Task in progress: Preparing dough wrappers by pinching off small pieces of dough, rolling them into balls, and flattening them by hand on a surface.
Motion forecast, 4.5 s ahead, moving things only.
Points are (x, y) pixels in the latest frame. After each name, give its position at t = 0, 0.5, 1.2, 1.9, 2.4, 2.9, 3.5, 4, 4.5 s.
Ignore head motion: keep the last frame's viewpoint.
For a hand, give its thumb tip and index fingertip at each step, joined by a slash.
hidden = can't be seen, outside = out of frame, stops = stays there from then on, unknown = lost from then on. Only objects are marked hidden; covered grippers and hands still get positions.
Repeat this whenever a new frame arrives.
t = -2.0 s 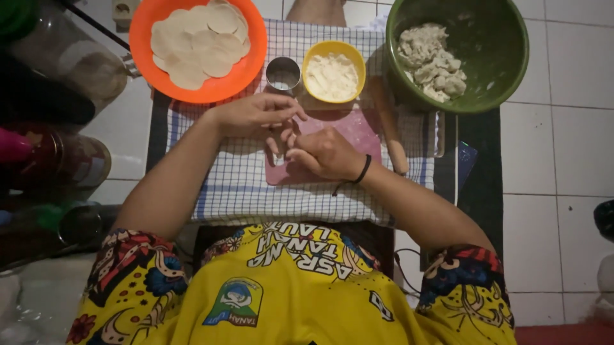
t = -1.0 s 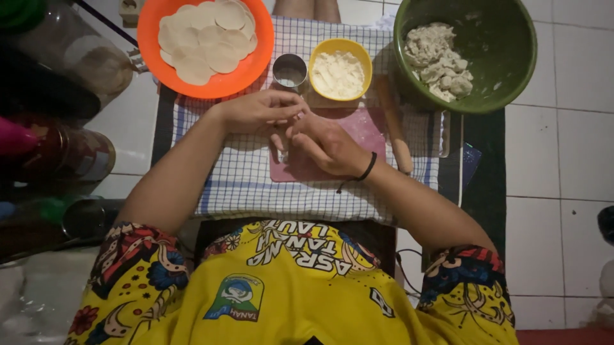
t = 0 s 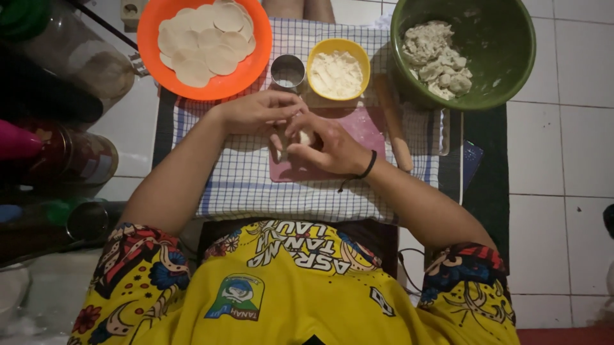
small dough ball: (305, 138) (302, 141) (305, 147) (303, 143) (308, 154) (301, 144) (306, 153) (301, 150) (304, 154)
right hand: (292, 151)/(291, 135) (295, 142)/(305, 154) (288, 158)/(291, 144) (300, 146)/(293, 147) (288, 162)/(299, 152) (294, 149)/(292, 142) (289, 158)/(299, 148) (291, 151)/(299, 153) (288, 156)/(300, 153)

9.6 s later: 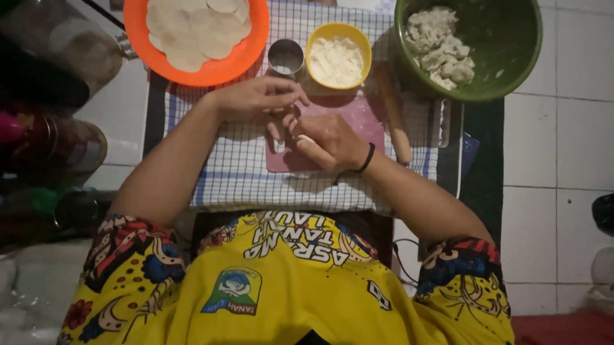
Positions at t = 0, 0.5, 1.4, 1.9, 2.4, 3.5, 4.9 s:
left hand: (294, 96)/(310, 102) (295, 97)/(310, 102) (293, 95)/(308, 102) (297, 82)/(311, 88) (296, 89)/(310, 97) stops
right hand: (297, 142)/(295, 142) (287, 150)/(296, 143) (289, 138)/(292, 133) (286, 139)/(294, 135) (292, 139)/(304, 143) (294, 133)/(294, 138) (288, 139)/(291, 131)

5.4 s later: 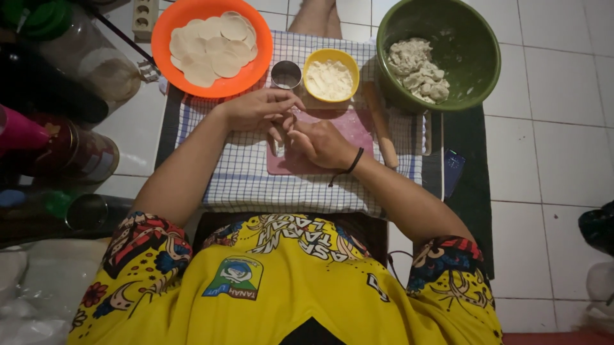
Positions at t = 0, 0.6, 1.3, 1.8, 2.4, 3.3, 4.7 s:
left hand: (290, 99)/(304, 106) (288, 99)/(302, 105) (288, 99)/(301, 105) (289, 100)/(303, 106) (288, 99)/(302, 104) (282, 104)/(289, 121) (290, 104)/(302, 103)
right hand: (291, 135)/(294, 140) (282, 149)/(281, 138) (285, 147)/(282, 137) (286, 141)/(291, 146) (284, 150)/(283, 145) (288, 142)/(296, 152) (297, 135)/(293, 144)

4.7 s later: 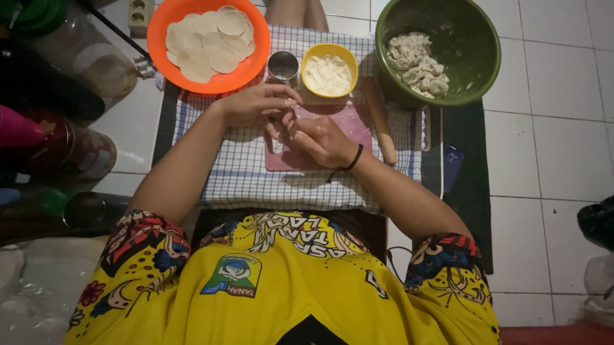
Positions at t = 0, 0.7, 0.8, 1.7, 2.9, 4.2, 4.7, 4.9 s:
right hand: (296, 132)/(291, 141) (290, 130)/(283, 129) (288, 129)/(284, 130) (283, 146)/(283, 142) (287, 134)/(276, 120) (296, 117)/(287, 97) (296, 119)/(282, 111) (293, 123)/(284, 126)

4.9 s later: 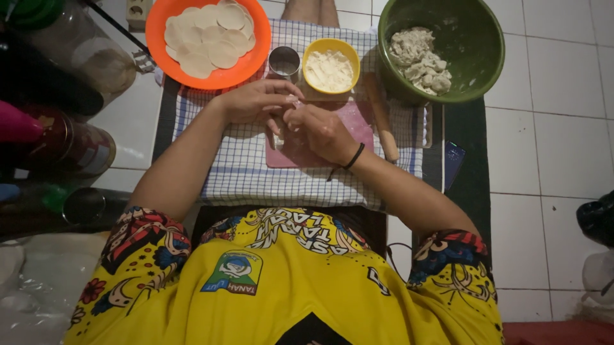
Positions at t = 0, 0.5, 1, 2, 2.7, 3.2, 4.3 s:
right hand: (295, 119)/(286, 122) (288, 128)/(284, 122) (290, 120)/(285, 113) (296, 119)/(284, 102) (293, 135)/(315, 150) (290, 127)/(279, 113) (292, 126)/(283, 113)

